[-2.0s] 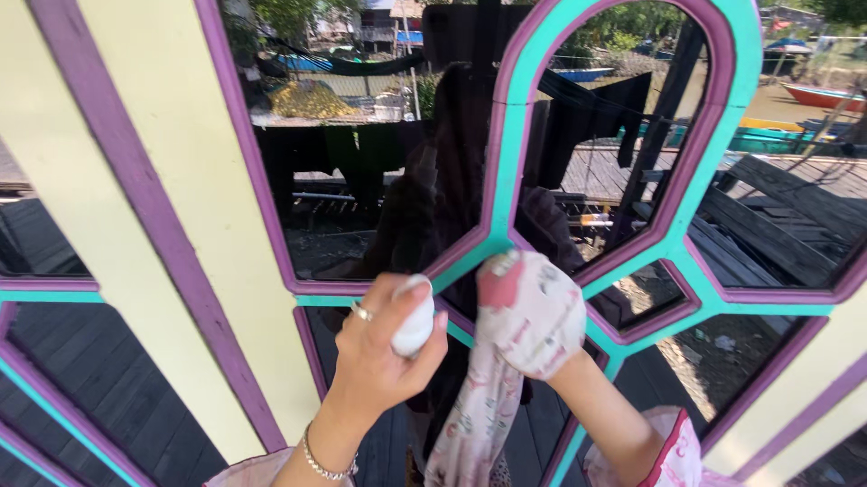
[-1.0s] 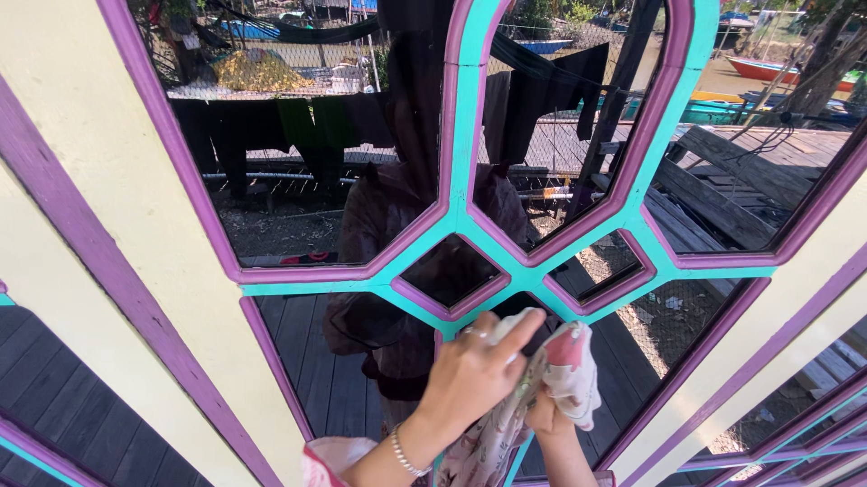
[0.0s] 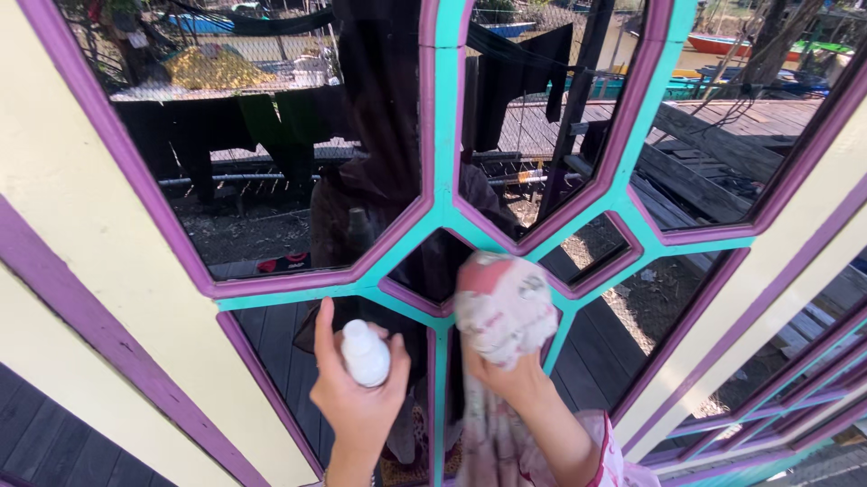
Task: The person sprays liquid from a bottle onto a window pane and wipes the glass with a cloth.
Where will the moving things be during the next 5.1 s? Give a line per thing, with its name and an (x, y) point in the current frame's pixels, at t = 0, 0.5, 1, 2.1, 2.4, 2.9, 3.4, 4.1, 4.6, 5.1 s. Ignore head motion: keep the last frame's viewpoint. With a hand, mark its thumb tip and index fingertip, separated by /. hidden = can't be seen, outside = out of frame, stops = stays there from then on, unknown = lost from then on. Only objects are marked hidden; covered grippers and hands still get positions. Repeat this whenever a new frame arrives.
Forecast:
small white spray bottle: (364, 354) (355, 344) (346, 332) (338, 331) (345, 333) stops
pink patterned cloth: (501, 318) (485, 316) (456, 323) (450, 298) (428, 321) (470, 340) (465, 348) (472, 348) (452, 312) (440, 342)
left hand: (399, 338)/(331, 305) (382, 327)/(354, 306) (376, 316)/(347, 292) (361, 314)/(328, 293) (367, 316)/(334, 294) stops
right hand: (476, 326)/(469, 305) (454, 315)/(447, 284) (425, 327)/(411, 302) (426, 313)/(409, 291) (400, 329)/(386, 304) (444, 355)/(425, 329) (430, 365)/(419, 329) (419, 355)/(426, 328) (398, 334)/(412, 296) (386, 365)/(391, 327)

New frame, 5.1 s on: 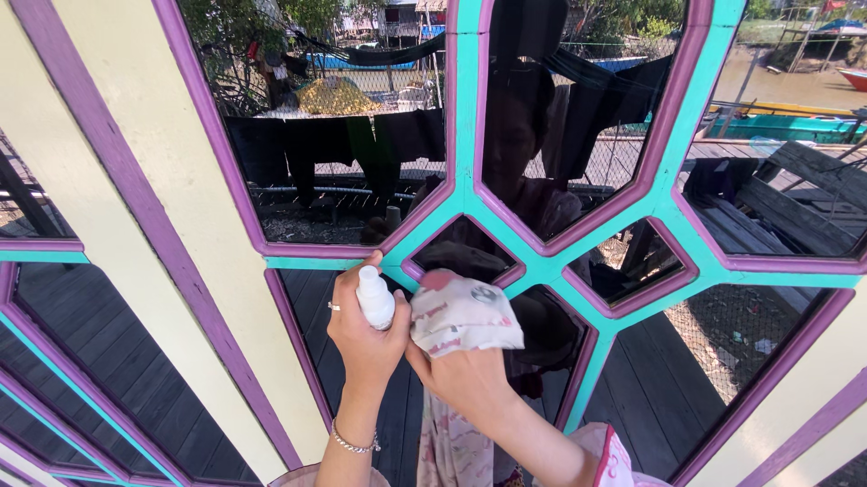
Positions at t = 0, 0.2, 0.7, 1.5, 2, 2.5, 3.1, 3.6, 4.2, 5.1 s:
small white spray bottle: (375, 299) (372, 297) (372, 296) (372, 296) (368, 295) (368, 294) (370, 297) (369, 295) (365, 294) (447, 306)
pink patterned cloth: (461, 325) (451, 307) (481, 302) (560, 339) (574, 282) (579, 282) (596, 268) (572, 272) (582, 274) (631, 212)
left hand: (397, 291)/(371, 263) (396, 287)/(370, 262) (394, 286)/(367, 264) (395, 288)/(370, 263) (392, 291)/(365, 262) (391, 291)/(366, 260) (393, 293)/(368, 262) (393, 293)/(368, 263) (390, 293)/(362, 262) (470, 303)/(448, 276)
right hand: (409, 336)/(417, 301) (418, 321)/(412, 286) (457, 312)/(450, 291) (537, 340)/(531, 313) (544, 265)/(553, 229) (573, 273)/(564, 255) (588, 269)/(584, 263) (548, 284)/(542, 259) (574, 273)/(566, 248) (611, 214)/(606, 198)

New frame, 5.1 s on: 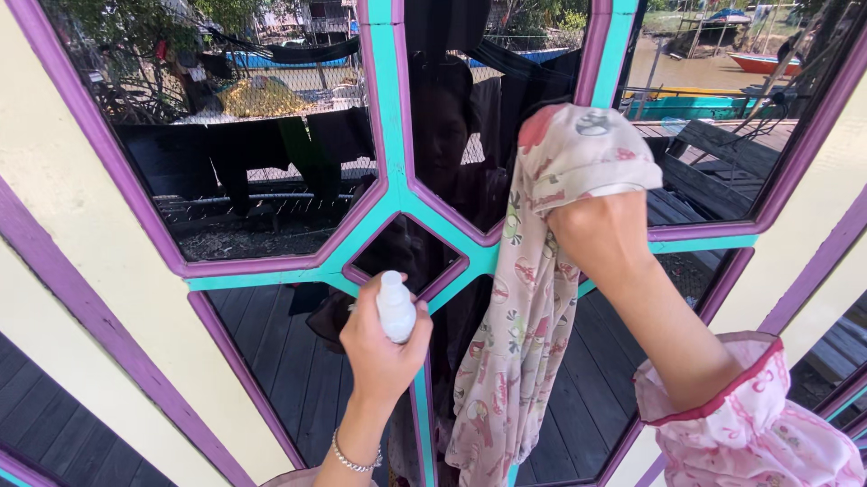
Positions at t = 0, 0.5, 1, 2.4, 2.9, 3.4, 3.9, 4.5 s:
small white spray bottle: (394, 307) (419, 302) (420, 298) (416, 301) stops
pink patterned cloth: (558, 196) (560, 187) (536, 225) (513, 179) (566, 214) (549, 230) (514, 274) (526, 312)
left hand: (417, 301)/(392, 276) (446, 303)/(427, 274) (444, 299)/(424, 268) (442, 303)/(423, 272) stops
right hand: (541, 199)/(534, 185) (539, 192)/(531, 175) (546, 228)/(531, 198) (524, 201)/(516, 182) (560, 215)/(546, 189) (527, 238)/(517, 208) (475, 281)/(478, 249) (504, 323)/(498, 288)

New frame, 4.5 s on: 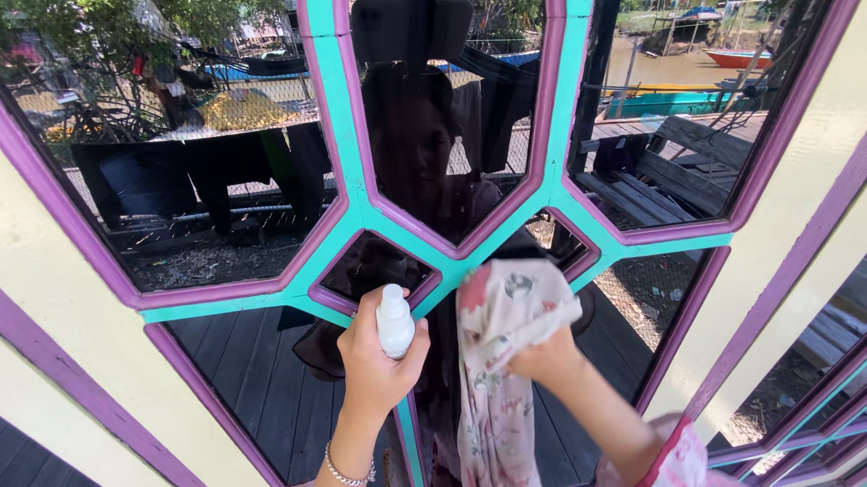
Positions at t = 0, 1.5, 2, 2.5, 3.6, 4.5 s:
pink patterned cloth: (507, 322) (547, 303) (555, 311) (524, 311) (560, 276) (528, 307)
right hand: (485, 334)/(477, 298) (531, 289)/(528, 273) (524, 289)/(523, 293) (491, 303)/(486, 284) (529, 280)/(528, 256) (509, 314)/(500, 292)

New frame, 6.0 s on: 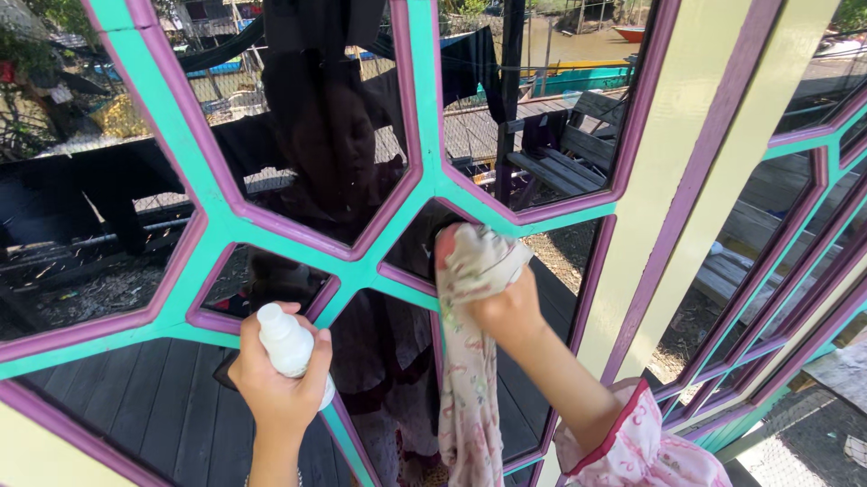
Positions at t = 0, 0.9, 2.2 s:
small white spray bottle: (289, 345) (302, 334) (515, 333)
pink patterned cloth: (473, 281) (450, 275) (615, 207)
left hand: (323, 329)/(290, 310) (333, 326)/(302, 301) (527, 341)/(535, 300)
right hand: (452, 279)/(451, 252) (423, 301)/(415, 287) (626, 187)/(632, 155)

